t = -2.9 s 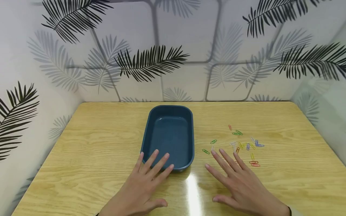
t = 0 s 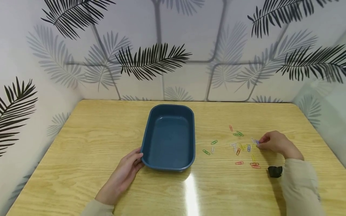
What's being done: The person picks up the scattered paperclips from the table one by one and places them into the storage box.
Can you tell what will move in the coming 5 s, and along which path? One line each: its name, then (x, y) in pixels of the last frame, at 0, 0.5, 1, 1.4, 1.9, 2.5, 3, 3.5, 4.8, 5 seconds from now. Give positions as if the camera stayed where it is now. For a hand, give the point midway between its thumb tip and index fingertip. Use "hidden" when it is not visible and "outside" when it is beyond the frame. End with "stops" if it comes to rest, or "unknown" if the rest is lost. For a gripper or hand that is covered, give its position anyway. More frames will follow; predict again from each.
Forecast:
blue paperclip: (257, 142) (259, 141) (260, 138) (261, 136) (243, 130) (220, 132) (201, 141) (184, 146) (172, 163) (172, 163)
right hand: (253, 142) (254, 140) (254, 137) (252, 133) (237, 127) (216, 130) (198, 137) (185, 140) (182, 142) (185, 141)

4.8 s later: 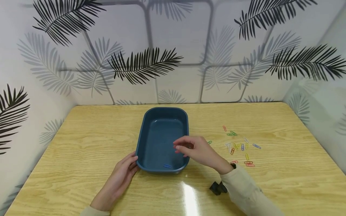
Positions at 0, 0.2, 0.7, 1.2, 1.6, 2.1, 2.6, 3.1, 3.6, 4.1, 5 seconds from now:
blue paperclip: (257, 146) (257, 146) (257, 146) (257, 146) (257, 146) (257, 146) (257, 146) (257, 142) (258, 139) (257, 136) (242, 126)
right hand: (176, 143) (179, 142) (206, 121) (232, 113) (248, 118) (252, 135) (253, 141) (252, 140) (251, 138) (249, 134) (236, 123)

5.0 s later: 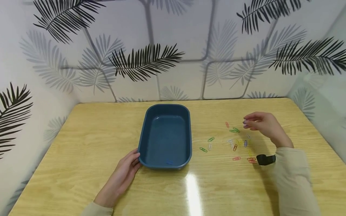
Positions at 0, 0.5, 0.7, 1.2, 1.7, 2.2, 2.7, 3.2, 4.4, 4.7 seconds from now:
blue paperclip: (245, 122) (232, 123) (227, 124) (212, 130) (199, 137) (191, 143) (187, 145) (176, 159) stops
right hand: (239, 120) (228, 120) (223, 121) (209, 126) (196, 133) (190, 138) (186, 140) (187, 139) (218, 116) (230, 115)

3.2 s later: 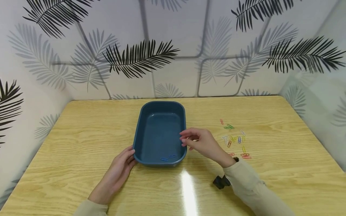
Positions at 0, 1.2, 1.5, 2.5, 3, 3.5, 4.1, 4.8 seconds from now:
yellow paperclip: (232, 139) (232, 139) (232, 139) (232, 139) (232, 139) (232, 139) (232, 135) (226, 129)
right hand: (182, 136) (213, 113) (225, 113) (227, 128) (226, 134) (226, 136) (227, 132) (221, 125)

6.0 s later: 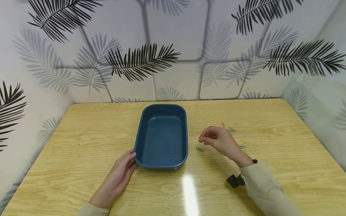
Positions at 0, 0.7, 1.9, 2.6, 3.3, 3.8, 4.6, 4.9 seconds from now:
yellow paperclip: (201, 140) (186, 150) (167, 145) (161, 163) stops
right hand: (200, 137) (186, 146) (168, 141) (171, 142) (178, 127) (199, 115) (229, 112) (238, 117)

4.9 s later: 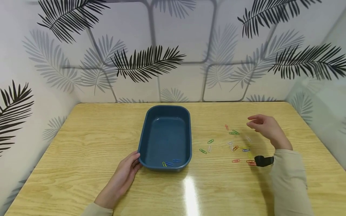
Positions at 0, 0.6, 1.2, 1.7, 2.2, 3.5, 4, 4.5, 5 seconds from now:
white paperclip: (248, 139) (248, 139) (247, 139) (245, 136) (237, 136) (207, 143) (192, 141) (179, 143) (176, 156)
right hand: (242, 119) (241, 133) (241, 135) (238, 132) (231, 131) (205, 136) (191, 135) (178, 137) (180, 136)

